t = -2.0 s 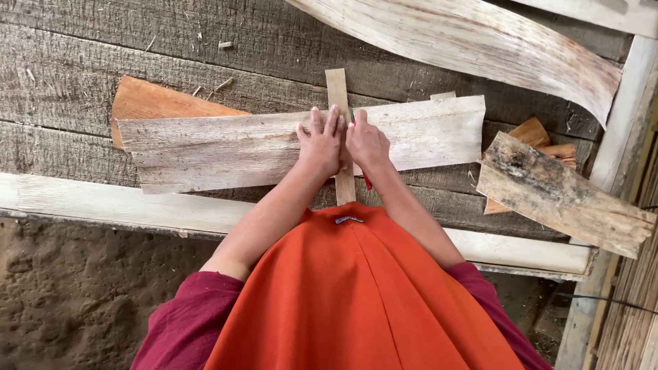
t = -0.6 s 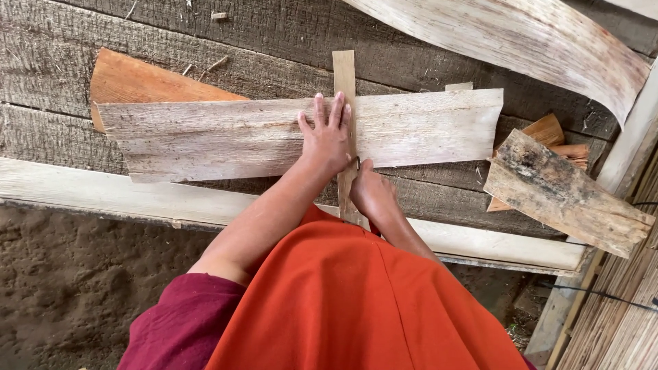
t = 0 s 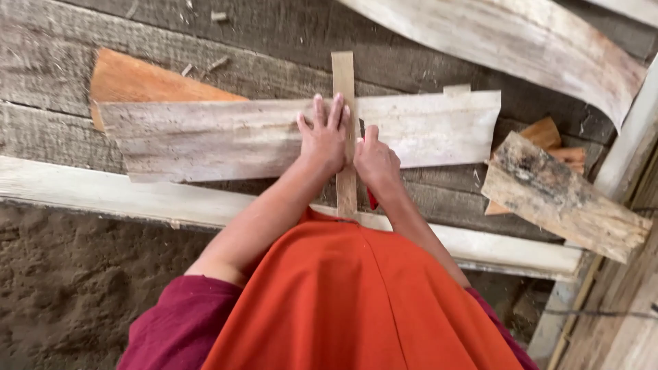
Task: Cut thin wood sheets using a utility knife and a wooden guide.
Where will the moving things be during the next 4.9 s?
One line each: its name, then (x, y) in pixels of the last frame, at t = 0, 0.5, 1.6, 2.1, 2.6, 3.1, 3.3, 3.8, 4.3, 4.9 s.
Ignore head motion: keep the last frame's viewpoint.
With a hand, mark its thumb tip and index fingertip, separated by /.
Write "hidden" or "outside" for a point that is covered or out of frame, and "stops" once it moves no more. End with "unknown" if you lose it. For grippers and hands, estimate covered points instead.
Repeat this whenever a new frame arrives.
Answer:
red utility knife: (368, 170) (367, 161) (367, 210) (364, 156) (364, 169) (365, 162) (362, 159) (370, 164) (358, 166) (385, 171)
wooden guide strip: (345, 136) (343, 130) (344, 141) (342, 129) (341, 129) (342, 133) (343, 131) (345, 128) (346, 136) (388, 123)
left hand: (341, 153)/(346, 110) (341, 159)/(344, 114) (344, 162)/(343, 110) (344, 163)/(342, 111) (340, 162)/(341, 111) (343, 165)/(343, 112) (344, 162)/(342, 111) (345, 163)/(345, 111) (337, 140)/(343, 102) (355, 139)/(355, 131)
right hand: (361, 141)/(365, 143) (348, 121)/(355, 120) (362, 190)/(362, 191) (351, 113)/(358, 113) (350, 130)/(353, 130) (357, 122)/(363, 123) (347, 116)/(354, 116) (350, 125)/(356, 126) (333, 170)/(354, 154) (376, 156)/(392, 148)

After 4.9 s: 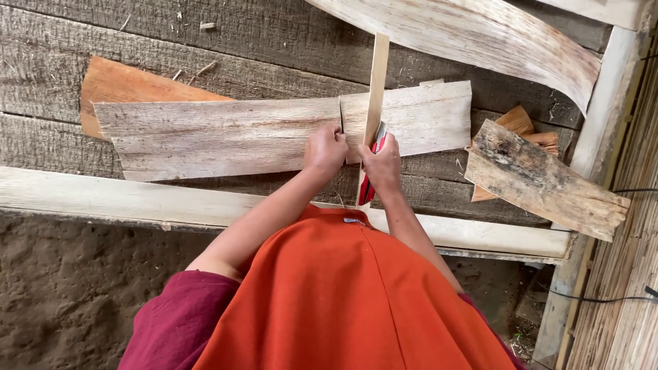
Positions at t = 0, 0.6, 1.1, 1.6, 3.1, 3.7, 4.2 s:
red utility knife: (372, 164) (382, 162) (384, 160) (339, 150) (265, 108) (347, 151) (391, 135)
wooden guide strip: (372, 119) (388, 117) (391, 109) (317, 98) (248, 122) (314, 112) (380, 129)
long pale wood sheet: (224, 139) (224, 139) (224, 139) (224, 139) (239, 146) (332, 144) (337, 143)
short rectangular pale wood sheet: (408, 120) (412, 111) (413, 108) (345, 109) (284, 57) stops
left hand: (343, 139)/(343, 133) (365, 142)/(343, 128) (366, 130)/(356, 127) (276, 93)/(276, 96) (237, 115)/(241, 121) (308, 102)/(315, 99) (319, 126)/(311, 119)
right hand: (363, 151)/(378, 143) (372, 146)/(383, 141) (373, 144)/(391, 133) (320, 141)/(336, 119) (262, 119)/(264, 113) (320, 138)/(326, 125) (387, 141)/(389, 132)

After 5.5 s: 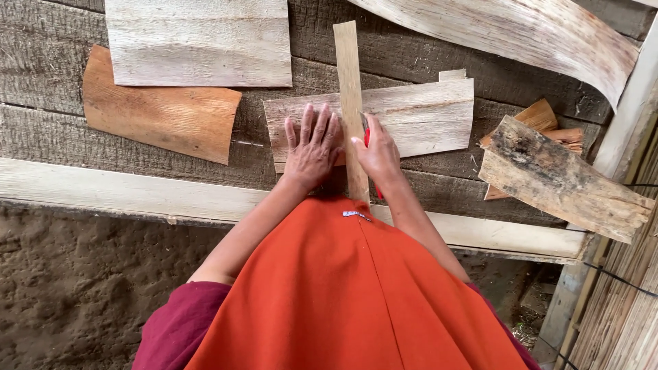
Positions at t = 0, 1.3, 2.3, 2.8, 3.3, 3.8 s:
red utility knife: (369, 149) (351, 163) (349, 165) (349, 165) (361, 162) (365, 152)
wooden guide strip: (352, 113) (339, 112) stops
right hand: (356, 141)/(364, 116) (339, 167)/(357, 129) (334, 173)/(354, 135) (332, 174)/(353, 135) (352, 164)/(360, 134) (356, 153)/(354, 121)

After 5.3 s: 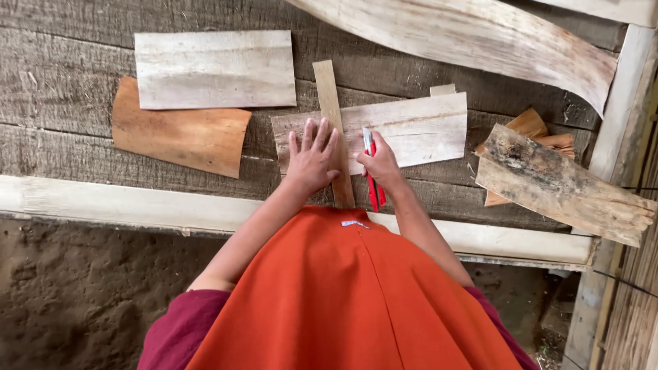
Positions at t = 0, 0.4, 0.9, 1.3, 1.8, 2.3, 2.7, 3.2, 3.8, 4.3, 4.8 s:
red utility knife: (372, 172) (361, 158) (358, 159) (356, 160) (372, 172) (369, 163) (362, 151) (388, 155) (369, 151) (388, 156) (366, 156)
right hand: (355, 160)/(360, 137) (352, 166)/(348, 137) (355, 165)/(346, 137) (352, 165)/(344, 138) (363, 166)/(366, 142) (353, 155)/(363, 152) (354, 162)/(357, 150) (379, 151)/(387, 141) (357, 169)/(367, 153) (381, 151)/(385, 146) (359, 155)/(365, 148)

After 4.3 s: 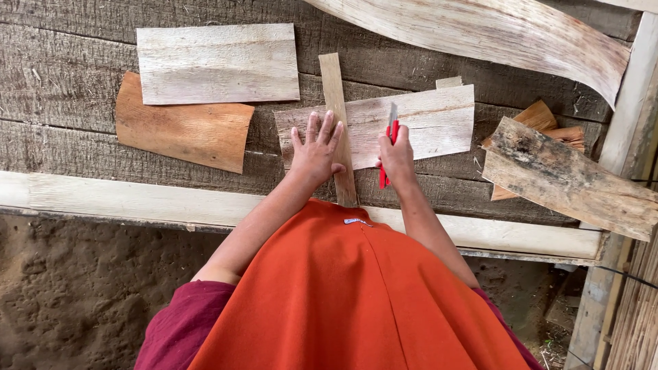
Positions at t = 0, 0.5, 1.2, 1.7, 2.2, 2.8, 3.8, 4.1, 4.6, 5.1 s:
red utility knife: (389, 147) (367, 146) (354, 139) (355, 146) (359, 175) (358, 195) (356, 142) (355, 146) (357, 153) (363, 189)
right hand: (381, 141)/(386, 136) (359, 145)/(365, 139) (341, 135)/(355, 129) (342, 137)/(353, 130) (348, 169)/(357, 163) (350, 202)/(358, 196) (344, 135)/(354, 127) (341, 133)/(353, 126) (343, 144)/(351, 137) (351, 182)/(361, 174)

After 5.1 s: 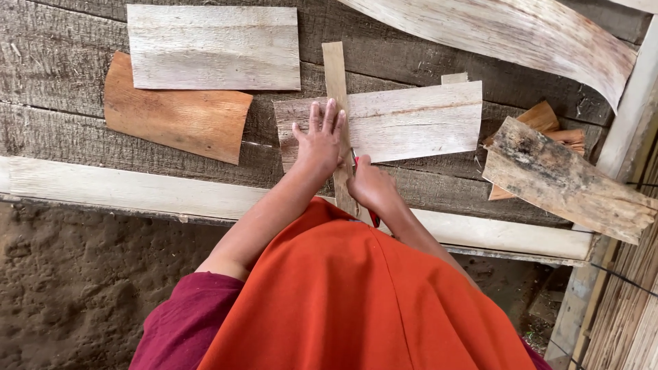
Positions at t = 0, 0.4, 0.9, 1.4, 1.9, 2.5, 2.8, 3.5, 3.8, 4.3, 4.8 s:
red utility knife: (363, 185) (364, 191) (359, 141) (358, 138) (362, 170) (364, 197) (375, 180) (360, 144) (361, 150) (366, 186) (369, 207)
right hand: (350, 178)/(361, 170) (355, 199)/(366, 190) (349, 129)/(359, 124) (341, 129)/(353, 124) (351, 159)/(358, 154) (358, 204)/(368, 196) (359, 172)/(370, 166) (344, 131)/(356, 125) (346, 136)/(357, 133) (350, 176)/(361, 170) (356, 209)/(371, 201)

